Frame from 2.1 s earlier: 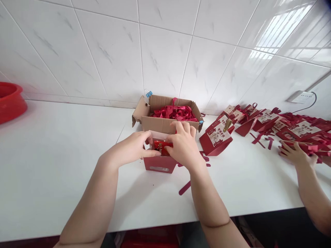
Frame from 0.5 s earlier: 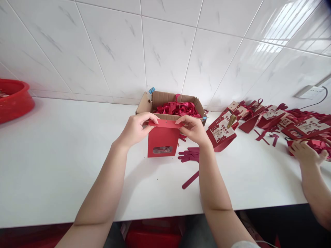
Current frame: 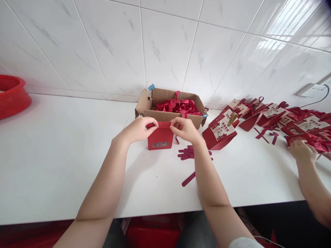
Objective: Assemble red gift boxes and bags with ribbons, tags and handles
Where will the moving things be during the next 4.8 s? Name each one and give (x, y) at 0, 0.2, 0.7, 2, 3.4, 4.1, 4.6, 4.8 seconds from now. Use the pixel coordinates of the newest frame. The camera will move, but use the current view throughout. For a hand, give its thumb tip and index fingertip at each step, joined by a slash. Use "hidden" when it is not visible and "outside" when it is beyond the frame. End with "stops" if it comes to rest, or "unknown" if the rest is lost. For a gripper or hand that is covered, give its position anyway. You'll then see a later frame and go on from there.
red gift bag with window: (161, 136) (162, 137) (165, 137) (166, 153) (168, 150) (168, 146) (167, 154) (167, 154)
dark red handle strap: hidden hidden (183, 126) (180, 140) (190, 136) (177, 157) (179, 221) (165, 223)
left hand: (155, 128)/(158, 129) (156, 127)/(162, 125) (166, 126)/(165, 125) (163, 149)/(162, 146) (163, 146)/(161, 140) (162, 168)/(166, 168) (170, 242)/outside (165, 240)/outside
right hand: (172, 128)/(171, 128) (166, 126)/(166, 121) (186, 125)/(183, 123) (172, 147)/(174, 150) (179, 144)/(181, 145) (170, 167)/(173, 165) (168, 246)/(175, 242) (162, 239)/(170, 230)

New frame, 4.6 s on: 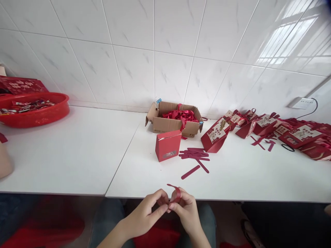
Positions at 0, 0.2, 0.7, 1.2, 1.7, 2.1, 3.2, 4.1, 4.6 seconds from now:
dark red handle strap: (176, 192) (166, 194) (152, 182) (156, 180) (163, 181) (173, 187) hidden (187, 144) (185, 141)
left hand: (168, 203)/(167, 209) (165, 203)/(162, 213) (152, 193)/(150, 201) (150, 191)/(152, 199) (163, 188)/(161, 196) (164, 193)/(161, 200) (161, 138)/(163, 135) (161, 139)/(167, 137) (162, 142)/(168, 139)
right hand: (167, 204)/(172, 205) (163, 202)/(169, 201) (150, 200)/(152, 194) (155, 197)/(153, 199) (167, 194)/(162, 187) (165, 200)/(166, 197) unknown

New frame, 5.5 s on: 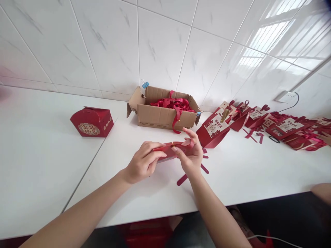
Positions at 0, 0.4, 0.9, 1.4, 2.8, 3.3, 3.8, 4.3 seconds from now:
red gift bag with window: (168, 152) (169, 151) (166, 174) (164, 165) (172, 143) (175, 142) (174, 143) (179, 142)
dark red handle strap: (187, 142) (185, 143) (191, 146) (186, 142) (188, 157) (189, 159) (190, 156) (188, 154)
left hand: (157, 153)/(166, 157) (158, 157)/(159, 154) (183, 145)/(185, 142) (183, 140)/(180, 143) (182, 153)/(179, 150) (181, 151)/(182, 153) (180, 150)/(180, 152) (180, 146)/(184, 148)
right hand: (174, 147)/(180, 144) (172, 153)/(177, 150) (181, 159)/(183, 156) (180, 155)/(182, 152) (180, 155)/(183, 152) (184, 154)/(184, 155) (185, 153)/(190, 151) (185, 151)/(196, 153)

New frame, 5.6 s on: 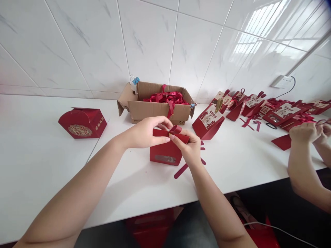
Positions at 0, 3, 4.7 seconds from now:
red gift bag with window: (167, 149) (236, 151) (249, 152)
dark red handle strap: (175, 130) (252, 133) (278, 137)
small red box with gold emblem: (83, 123) (83, 123) (111, 126)
gold handle strap: hidden outside (152, 98)
left hand: (172, 139)/(174, 131) (5, 55)/outside (113, 125)/(84, 109)
right hand: (171, 137)/(173, 134) (222, 166)/(240, 160) (230, 166)/(247, 161)

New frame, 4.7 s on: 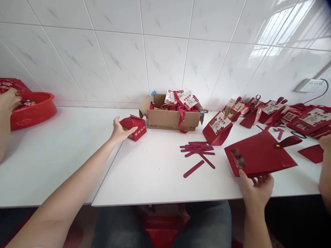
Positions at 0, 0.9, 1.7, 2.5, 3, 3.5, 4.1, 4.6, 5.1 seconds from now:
red gift bag with window: (259, 156) (162, 141) (160, 139) (163, 138) stops
dark red handle strap: (289, 141) (162, 115) (169, 103) (171, 103) (171, 104) (171, 104) stops
small red box with gold emblem: (134, 128) (128, 124) stops
left hand: (136, 128)/(116, 115) (158, 128)/(157, 126) (164, 114)/(167, 106) (165, 115)/(169, 109) (166, 114)/(168, 115) (163, 115)/(169, 112) (165, 117)/(169, 117) (166, 117)/(166, 119) (167, 117)/(168, 116)
right hand: (238, 169)/(259, 166) (164, 122)/(166, 118) (167, 108)/(170, 121) (168, 108)/(172, 120) (169, 107)/(175, 120) (168, 108)/(175, 121) (169, 110)/(172, 121) stops

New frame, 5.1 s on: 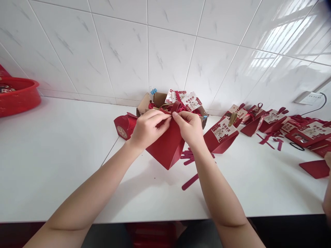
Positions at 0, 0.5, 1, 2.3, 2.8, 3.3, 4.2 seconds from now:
dark red handle strap: (175, 108) (171, 119) (170, 120) (184, 138) stops
white and red printed tag: (192, 101) (192, 101) (192, 101) (192, 101) (192, 101) (192, 101) (201, 95)
left hand: (170, 119)/(172, 119) (178, 133)/(170, 126) (170, 123)/(168, 124) (164, 129)/(164, 113) (164, 130)/(164, 112) (164, 129)/(161, 132) (162, 131)/(161, 133)
right hand: (173, 112)/(175, 124) (171, 123)/(181, 131) (172, 126)/(177, 133) (185, 143)/(189, 143) (174, 133)/(171, 122) (173, 126)/(172, 130) (207, 93)/(208, 84)

